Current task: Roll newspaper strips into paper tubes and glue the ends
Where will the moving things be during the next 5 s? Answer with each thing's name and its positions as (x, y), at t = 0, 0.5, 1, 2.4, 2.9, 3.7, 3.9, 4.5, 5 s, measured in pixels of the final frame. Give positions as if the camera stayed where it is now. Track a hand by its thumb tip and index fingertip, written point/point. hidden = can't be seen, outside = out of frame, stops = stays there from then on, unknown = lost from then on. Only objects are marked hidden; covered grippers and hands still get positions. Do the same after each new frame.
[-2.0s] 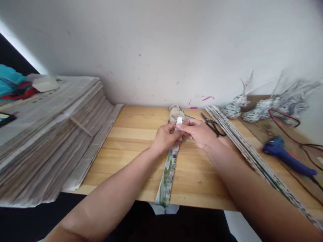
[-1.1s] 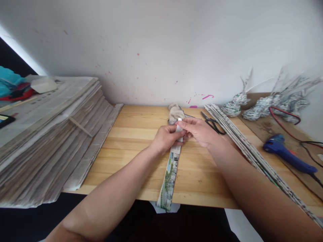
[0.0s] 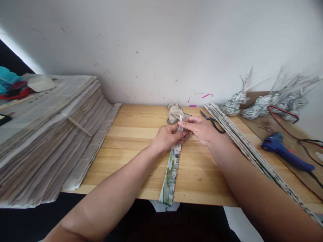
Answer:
left hand: (190, 133)/(189, 134) (189, 132)/(189, 133) (189, 132)/(187, 135) (190, 134)/(190, 137) (190, 136)/(191, 138) (192, 137)/(191, 140) (193, 137)/(193, 141) stops

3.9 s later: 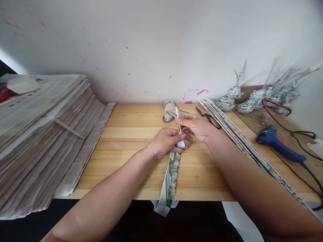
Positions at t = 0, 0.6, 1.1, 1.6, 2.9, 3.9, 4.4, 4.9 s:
left hand: (189, 134)/(189, 138) (189, 135)/(190, 138) (190, 136)/(191, 140) (190, 136)/(190, 140) (190, 136)/(191, 141) (191, 139)/(192, 144) (194, 143)/(194, 149) (193, 142)/(195, 147)
right hand: (175, 119)/(178, 124) (176, 121)/(175, 124) (176, 122)/(178, 124) (178, 119)/(177, 125) (179, 121)/(178, 124) (181, 116)/(180, 123) (180, 124)/(177, 129) (181, 123)/(183, 127)

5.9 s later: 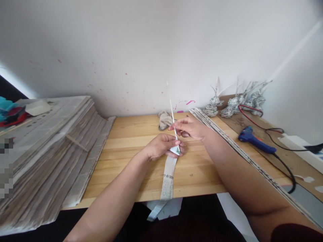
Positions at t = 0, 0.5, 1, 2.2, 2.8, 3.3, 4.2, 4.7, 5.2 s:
newspaper strip: (170, 167) (169, 166) (169, 163) (164, 160) (165, 130) (162, 110) (153, 126) (153, 123) (152, 122)
left hand: (182, 142)/(185, 145) (183, 145)/(184, 144) (183, 139)/(182, 143) (178, 136)/(176, 136) (158, 143)/(160, 137) unknown
right hand: (172, 126)/(171, 131) (172, 122)/(172, 128) (172, 124)/(172, 128) (170, 130)/(172, 131) (181, 112)/(185, 115) (190, 105)/(194, 109) (167, 125)/(172, 122) (167, 124)/(172, 121) (163, 133)/(166, 134)

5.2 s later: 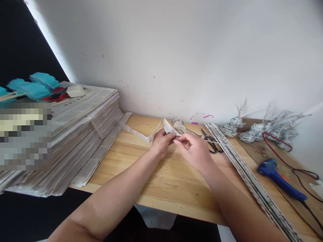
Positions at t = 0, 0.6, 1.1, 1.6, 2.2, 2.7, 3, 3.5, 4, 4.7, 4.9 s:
newspaper strip: (168, 128) (169, 130) (170, 129) (169, 128) (174, 129) (174, 130) (174, 129) (174, 130) (172, 129) stops
left hand: (178, 133)/(175, 131) (178, 136)/(177, 133) (175, 135)/(176, 133) (177, 136)/(175, 133) (183, 138)/(181, 133) (184, 140)/(181, 136) (183, 140)/(181, 138) (183, 141)/(181, 137) (180, 141)/(180, 138) stops
right hand: (177, 142)/(179, 143) (181, 139)/(178, 139) (182, 138)/(178, 138) (182, 138)/(178, 137) (183, 139)/(183, 140) (184, 140)/(183, 140) stops

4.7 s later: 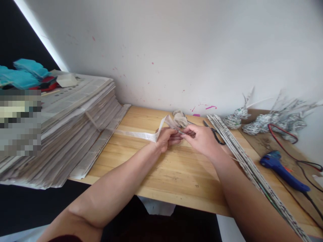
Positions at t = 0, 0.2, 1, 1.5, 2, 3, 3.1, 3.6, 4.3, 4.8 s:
newspaper strip: (171, 123) (171, 123) (176, 125) (176, 133) (175, 131) (168, 126) stops
left hand: (179, 132)/(181, 129) (178, 132)/(180, 130) (185, 132)/(184, 133) (151, 95)/(150, 95) unknown
right hand: (183, 136)/(182, 135) (184, 134)/(183, 135) (188, 135)/(187, 136) (192, 143)/(191, 145) (189, 140)/(189, 142) (184, 138)/(183, 139) (184, 138)/(183, 139) (181, 139)/(181, 139) (182, 139)/(183, 141) (180, 141)/(181, 143)

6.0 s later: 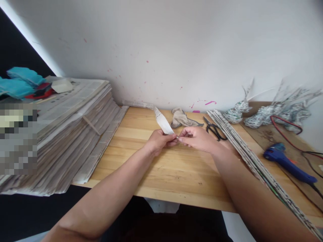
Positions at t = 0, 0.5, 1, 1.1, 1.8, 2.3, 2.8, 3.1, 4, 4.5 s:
left hand: (179, 135)/(177, 136) (174, 131)/(174, 130) (175, 131)/(175, 129) (175, 131)/(175, 129) (177, 133)/(176, 132) (175, 130)/(173, 129) (175, 129)/(173, 129) stops
right hand: (179, 139)/(181, 139) (180, 133)/(176, 133) (178, 135)/(177, 135) (178, 135)/(178, 135) (179, 134)/(181, 137) stops

